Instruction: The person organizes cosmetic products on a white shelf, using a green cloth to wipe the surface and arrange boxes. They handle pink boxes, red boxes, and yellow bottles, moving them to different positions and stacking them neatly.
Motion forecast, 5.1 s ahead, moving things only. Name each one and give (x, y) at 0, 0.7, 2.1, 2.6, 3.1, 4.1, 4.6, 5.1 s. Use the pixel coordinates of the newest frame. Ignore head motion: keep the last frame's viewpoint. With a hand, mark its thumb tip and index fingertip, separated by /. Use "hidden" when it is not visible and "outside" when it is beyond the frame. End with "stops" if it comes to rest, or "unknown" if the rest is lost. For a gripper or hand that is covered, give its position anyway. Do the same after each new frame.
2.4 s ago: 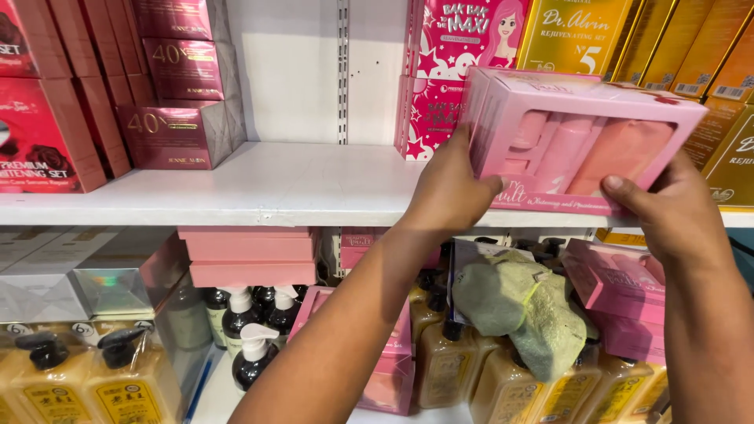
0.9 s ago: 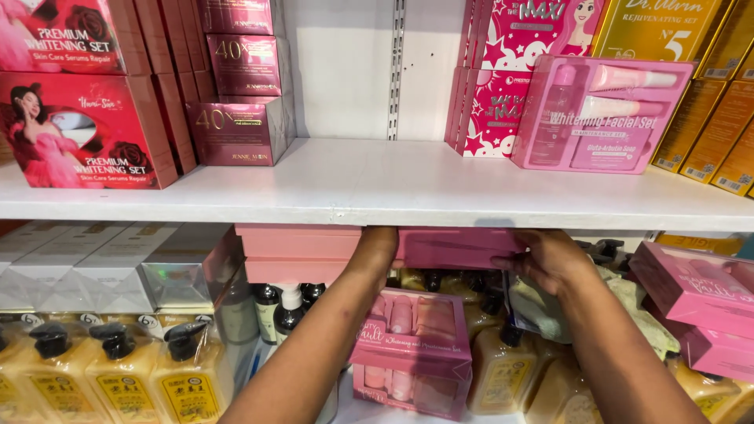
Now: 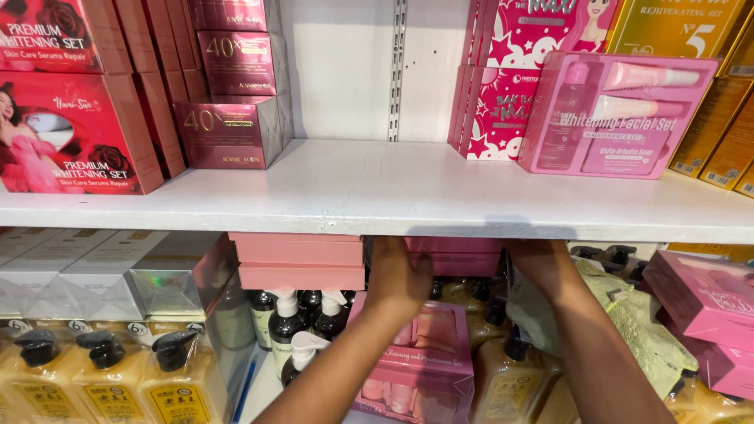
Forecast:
light pink windowed skincare set box: (452, 246) (470, 244) stops
pink Whitening Facial Set box: (615, 115) (615, 115) (493, 319) (440, 315) (430, 311) stops
left hand: (427, 255)/(399, 228) (621, 141)/(592, 124) (443, 389)/(406, 333) (401, 370)/(372, 321) (402, 366)/(361, 308) (446, 368)/(427, 320) (439, 401)/(424, 330) (437, 394)/(426, 328)
right hand: (502, 226)/(504, 213) (682, 139)/(700, 124) (533, 374)/(565, 333) (476, 362)/(508, 325) (477, 368)/(509, 318) (477, 422)/(489, 380) (455, 422)/(481, 371) (457, 421)/(479, 384)

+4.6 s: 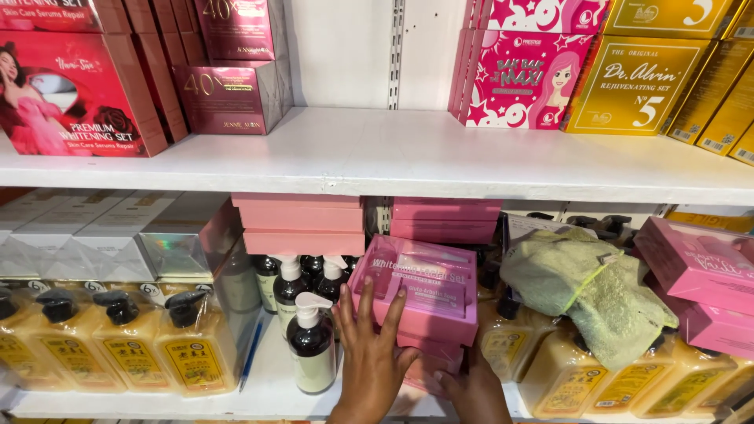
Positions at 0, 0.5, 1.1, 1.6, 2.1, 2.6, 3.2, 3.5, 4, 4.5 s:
pink Whitening Facial Set box: (417, 286) (418, 281) (390, 280) stops
stack of hot pink Bak Bak to the Max boxes: (527, 35) (527, 35) (527, 35) (527, 35) (518, 21) (514, 28) (519, 31) (521, 32) (522, 34) (512, 34)
left hand: (419, 355)/(404, 289) (417, 349)/(406, 288) (489, 300)/(480, 236) (497, 87)/(450, 16) (493, 85)/(457, 49) (492, 87)/(441, 44) (492, 94)/(458, 68) (494, 95)/(453, 66) (492, 100)/(432, 48) (484, 94)/(433, 36)
right hand: (436, 376)/(462, 331) (439, 375)/(461, 343) (625, 246)/(624, 235) (592, 115)/(626, 71) (574, 121)/(613, 79) (578, 118)/(610, 89) (588, 122)/(614, 95) (589, 124)/(617, 95) (589, 129)/(618, 100) (583, 119)/(612, 96)

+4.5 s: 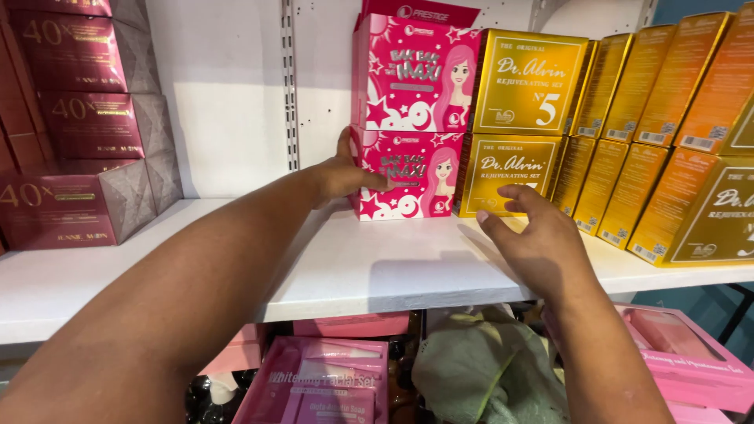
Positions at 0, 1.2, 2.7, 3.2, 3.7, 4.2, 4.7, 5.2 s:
stack of hot pink Bak Bak to the Max boxes: (412, 130) (390, 122) (441, 135) (530, 139) (562, 137) (562, 136) (555, 137) (556, 141)
left hand: (390, 187)/(338, 130) (378, 180)/(304, 119) (398, 202)/(335, 124) (501, 204)/(419, 125) (546, 187)/(457, 145) (543, 186)/(461, 142) (534, 192)/(473, 118) (550, 202)/(495, 101)
right hand: (481, 217)/(505, 191) (460, 198)/(487, 173) (522, 172)/(550, 148) (536, 184)/(570, 152) (540, 178)/(583, 141) (536, 181)/(583, 142) (534, 190)/(584, 147) (532, 292)/(542, 286)

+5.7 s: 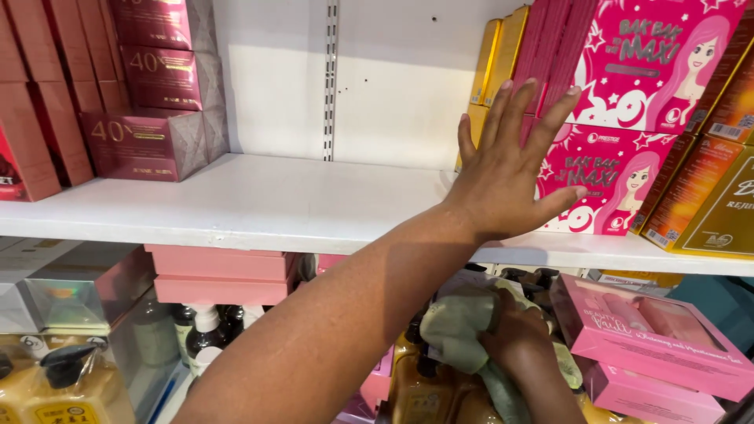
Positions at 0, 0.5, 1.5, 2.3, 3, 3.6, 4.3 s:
green cloth: (471, 336) (509, 330) (282, 210) (389, 169) (305, 205) (285, 215) (289, 222)
yellow pump bottle: (80, 391) (80, 391) (80, 391) (80, 391) (80, 391) (80, 391) (89, 420)
left hand: (583, 196)/(573, 94) (557, 193)/(549, 100) (173, 127)/(185, 96) (213, 136)/(210, 110) (134, 194)/(143, 167) outside outside/(37, 411)
right hand: (482, 334)/(501, 289) (546, 325)/(555, 297) (177, 226)/(231, 176) (370, 172)/(377, 160) (274, 219)/(296, 190) (271, 225)/(286, 210) (263, 247)/(273, 219)

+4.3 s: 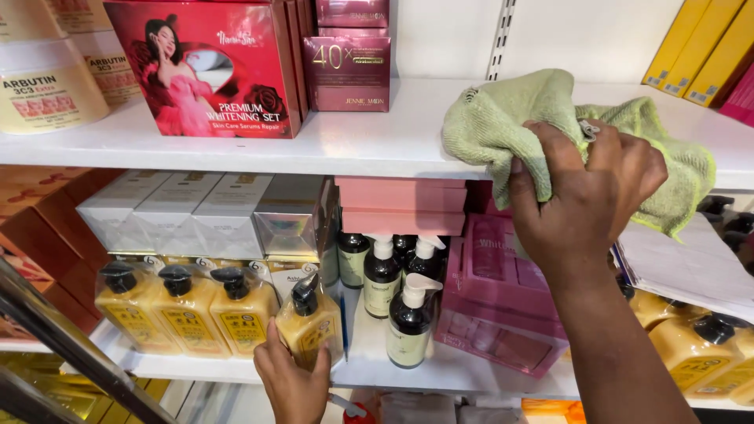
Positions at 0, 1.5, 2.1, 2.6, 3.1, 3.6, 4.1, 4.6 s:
green cloth: (554, 135) (531, 126) (531, 128) (531, 125) (535, 128) (497, 94) (501, 115) (501, 115)
yellow pump bottle: (311, 327) (326, 341) (341, 300) (365, 295) (351, 301) (342, 299) (341, 307) (336, 312)
yellow pump bottle: (244, 316) (244, 316) (244, 316) (244, 316) (244, 316) (244, 316) (248, 292) (227, 325)
left hand: (320, 346)/(269, 319) (323, 334)/(324, 310) (364, 328)/(334, 306) (389, 324)/(350, 300) (363, 332)/(330, 297) (267, 294)/(244, 274) (254, 300)/(229, 267) (217, 325)/(207, 294)
right hand: (521, 166)/(536, 133) (511, 144)/(519, 123) (506, 149)/(513, 119) (506, 155)/(516, 123) (506, 158)/(516, 128) (483, 76)/(506, 38) (349, 258)/(355, 234) (347, 287)/(352, 255)

